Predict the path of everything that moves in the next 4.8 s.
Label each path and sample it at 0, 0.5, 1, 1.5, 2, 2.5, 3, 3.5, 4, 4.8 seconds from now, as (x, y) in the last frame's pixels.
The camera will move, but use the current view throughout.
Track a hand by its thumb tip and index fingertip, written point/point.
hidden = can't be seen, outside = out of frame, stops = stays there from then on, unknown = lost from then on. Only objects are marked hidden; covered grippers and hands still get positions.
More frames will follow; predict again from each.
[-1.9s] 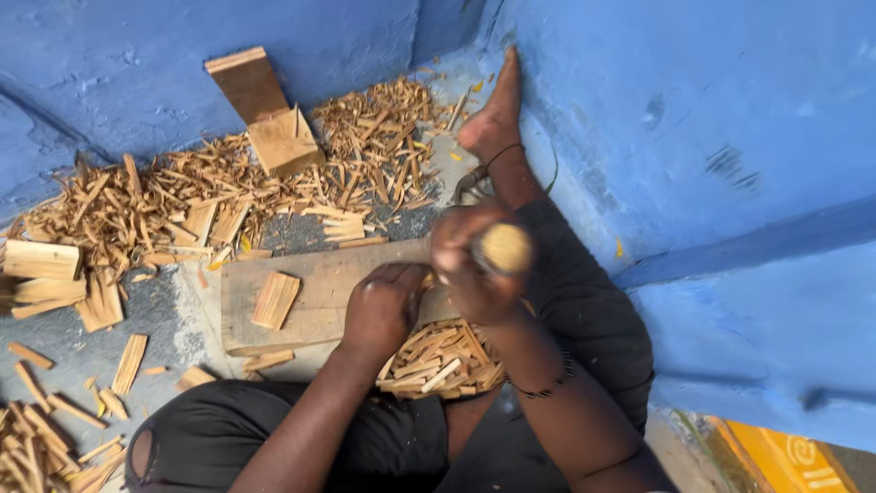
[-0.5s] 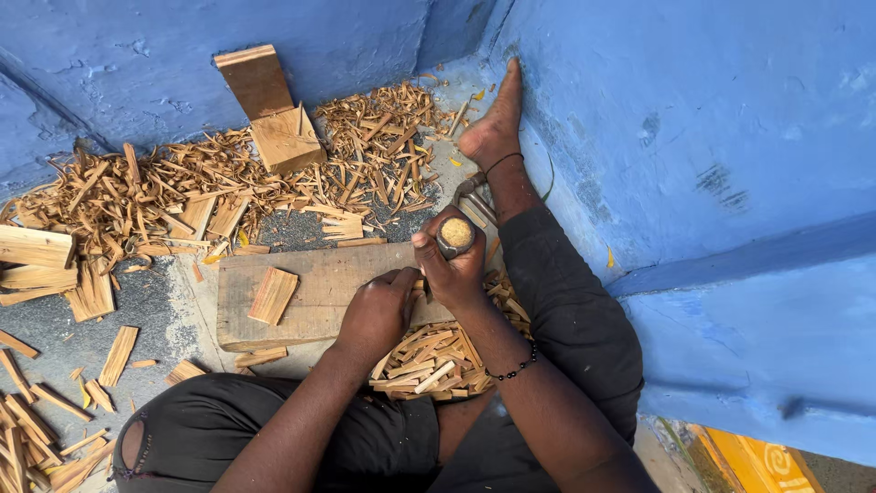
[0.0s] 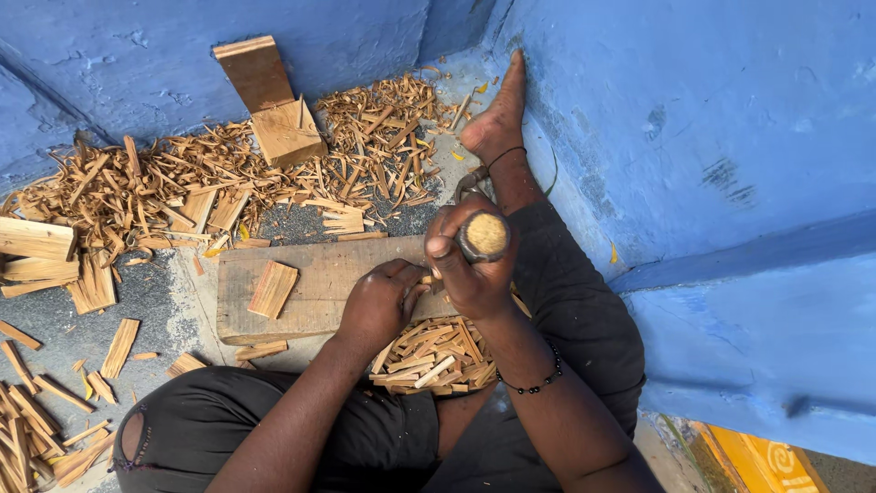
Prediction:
wide chisel with dark wooden-ended handle: (472, 244) (472, 240) (486, 254) (496, 281) (461, 255) (457, 248) (447, 240) (472, 241) (435, 250) (474, 239)
small wood piece split into strips: (426, 279) (423, 281) hidden hidden hidden hidden hidden (425, 278) (414, 277) (397, 275)
left hand: (423, 290)/(424, 273) (423, 289)/(421, 275) (417, 287)/(419, 271) (413, 290)/(417, 275) (413, 286)/(413, 274) (413, 281)/(413, 272) (416, 280)/(419, 268) (419, 284)/(421, 271) (412, 286)/(416, 272) (383, 261)/(385, 263)
right hand: (432, 241)/(448, 240) (430, 239)/(445, 235) (437, 257)/(457, 248) (438, 283)/(463, 264) (418, 254)/(440, 250) (415, 241)/(436, 242) (403, 235)/(428, 234) (431, 236)/(446, 233) (399, 250)/(418, 250) (457, 215)/(468, 222)

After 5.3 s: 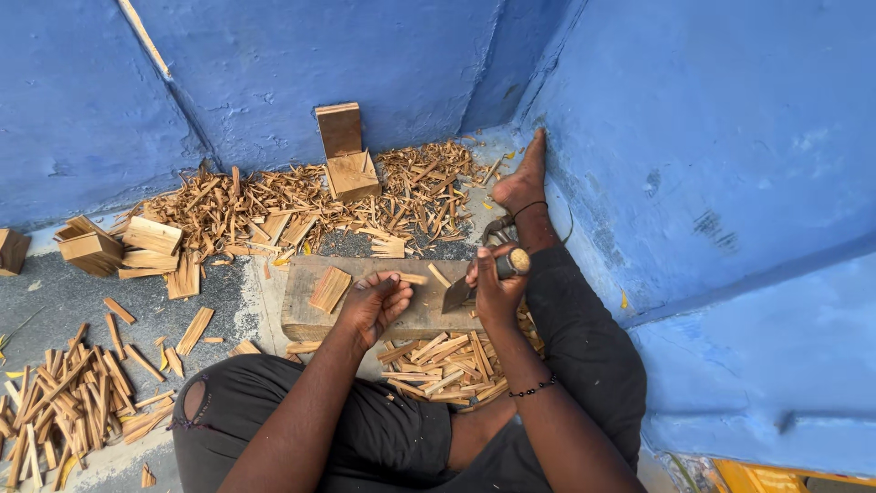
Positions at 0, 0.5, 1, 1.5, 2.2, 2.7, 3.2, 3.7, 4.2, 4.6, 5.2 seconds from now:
wide chisel with dark wooden-ended handle: (490, 274) (572, 274) (577, 274) (540, 277) (502, 272) (498, 266) (496, 258) (469, 239) (469, 233) (470, 242) (495, 271)
small flat rectangular wood piece: (330, 289) (330, 289) (330, 289) (360, 288) (408, 287) (411, 288) (421, 291) (428, 297) (433, 297) (433, 298) (439, 283)
small wood piece split into strips: (409, 278) (471, 303) hidden hidden hidden hidden hidden hidden hidden hidden hidden
left hand: (394, 276)/(398, 276) (412, 274)/(414, 263) (489, 366)/(499, 331) (354, 274)/(334, 244) (413, 298)/(409, 285) (413, 302)/(420, 262) (420, 303)/(426, 287) (431, 308)/(433, 294) (429, 308)/(435, 294) (425, 308)/(435, 292) (423, 300)/(432, 287)
right hand: (481, 251)/(489, 262) (592, 241)/(596, 256) (602, 238)/(602, 257) (541, 245)/(553, 254) (481, 256)/(490, 261) (477, 252)/(488, 254) (477, 247)/(485, 253) (450, 233)/(456, 238) (445, 226)/(448, 235) (440, 235)/(450, 238) (456, 261)/(472, 264)

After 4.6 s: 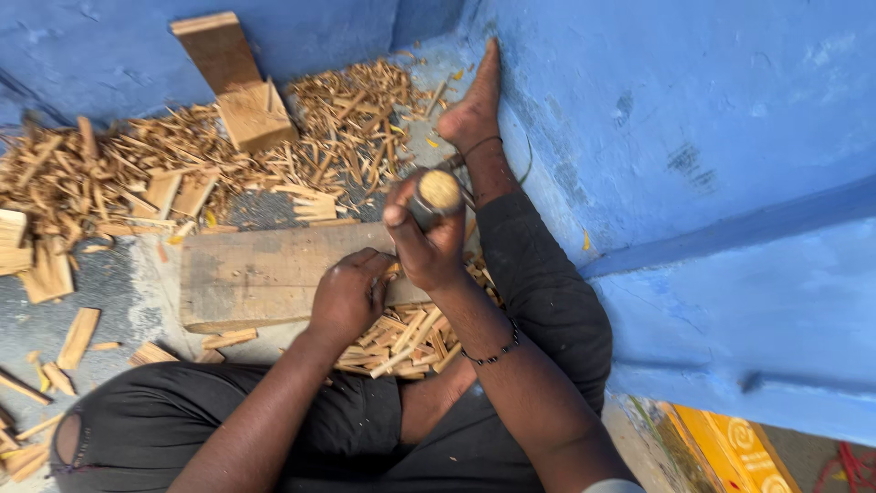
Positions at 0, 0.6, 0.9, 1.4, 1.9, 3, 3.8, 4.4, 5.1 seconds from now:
wide chisel with dark wooden-ended handle: (427, 211) (462, 253) (418, 234) (428, 227) (429, 225) (447, 245) (442, 243) (422, 234) (432, 249)
right hand: (387, 207)/(401, 207) (410, 243)/(431, 245) (382, 223)/(398, 232) (400, 211)/(410, 221) (391, 212)/(409, 213) (397, 235)/(417, 236) (401, 229)/(419, 230) (382, 226)/(398, 229) (392, 240)/(414, 237)

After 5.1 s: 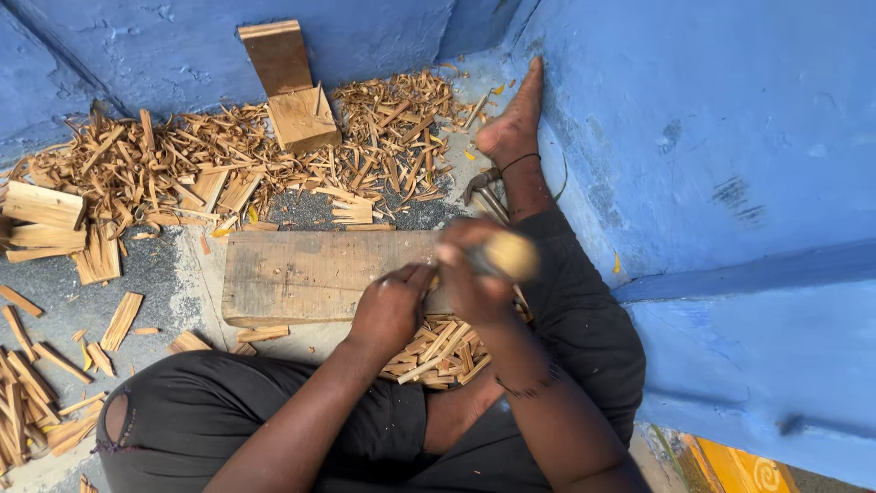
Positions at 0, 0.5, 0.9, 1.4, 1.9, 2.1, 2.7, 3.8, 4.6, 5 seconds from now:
wide chisel with dark wooden-ended handle: (482, 260) (469, 243) (494, 244) (480, 237) (479, 240) (486, 244) (503, 259) (482, 244) (485, 250) (474, 241)
small flat rectangular wood piece: (431, 283) (417, 273) (427, 281) (428, 280) (431, 279) (431, 280) (433, 274) (428, 282) stops
right hand: (442, 248)/(464, 247) (441, 228)/(453, 235) (468, 231)/(479, 236) (442, 231)/(454, 235) (437, 233)/(451, 237) (447, 234)/(464, 236) (456, 254)/(474, 251) (443, 237)/(462, 236) (443, 235)/(462, 238) (439, 234)/(453, 239)

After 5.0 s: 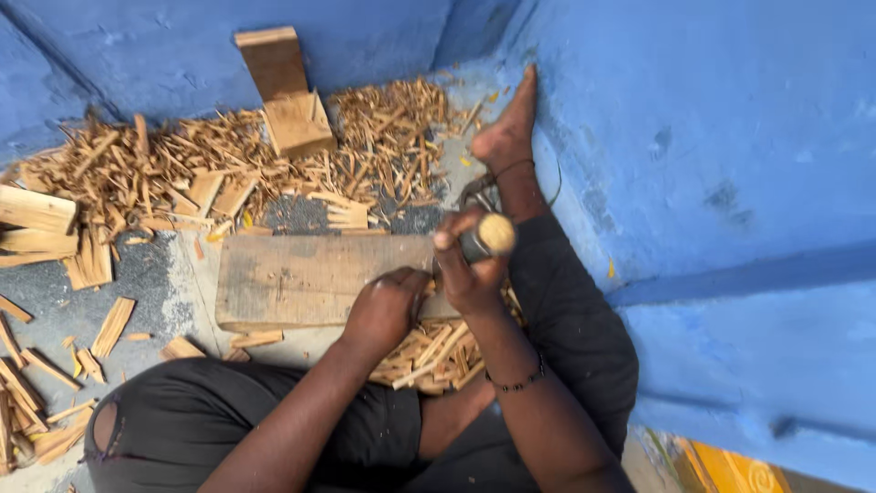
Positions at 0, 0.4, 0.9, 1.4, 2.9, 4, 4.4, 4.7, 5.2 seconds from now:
wide chisel with dark wooden-ended handle: (474, 246) (452, 252) (482, 246) (483, 239) (493, 247) (477, 258) (473, 253) (493, 261) (471, 250)
right hand: (439, 240)/(453, 245) (421, 245)/(435, 247) (448, 236)/(462, 240) (442, 230)/(458, 233) (459, 241)/(474, 242) (451, 253)/(469, 251) (437, 243)/(456, 243) (450, 245)/(469, 249) (442, 241)/(454, 245)

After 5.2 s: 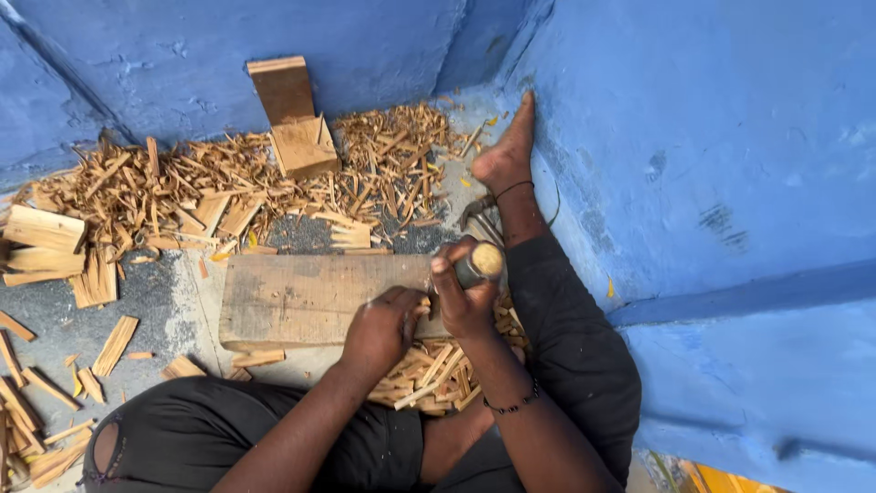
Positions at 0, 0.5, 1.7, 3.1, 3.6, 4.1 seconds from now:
right hand: (437, 262)/(450, 267) (456, 261)/(468, 265) (453, 250)/(462, 259) (439, 265)/(455, 267) (444, 252)/(454, 259) (441, 258)/(455, 263)

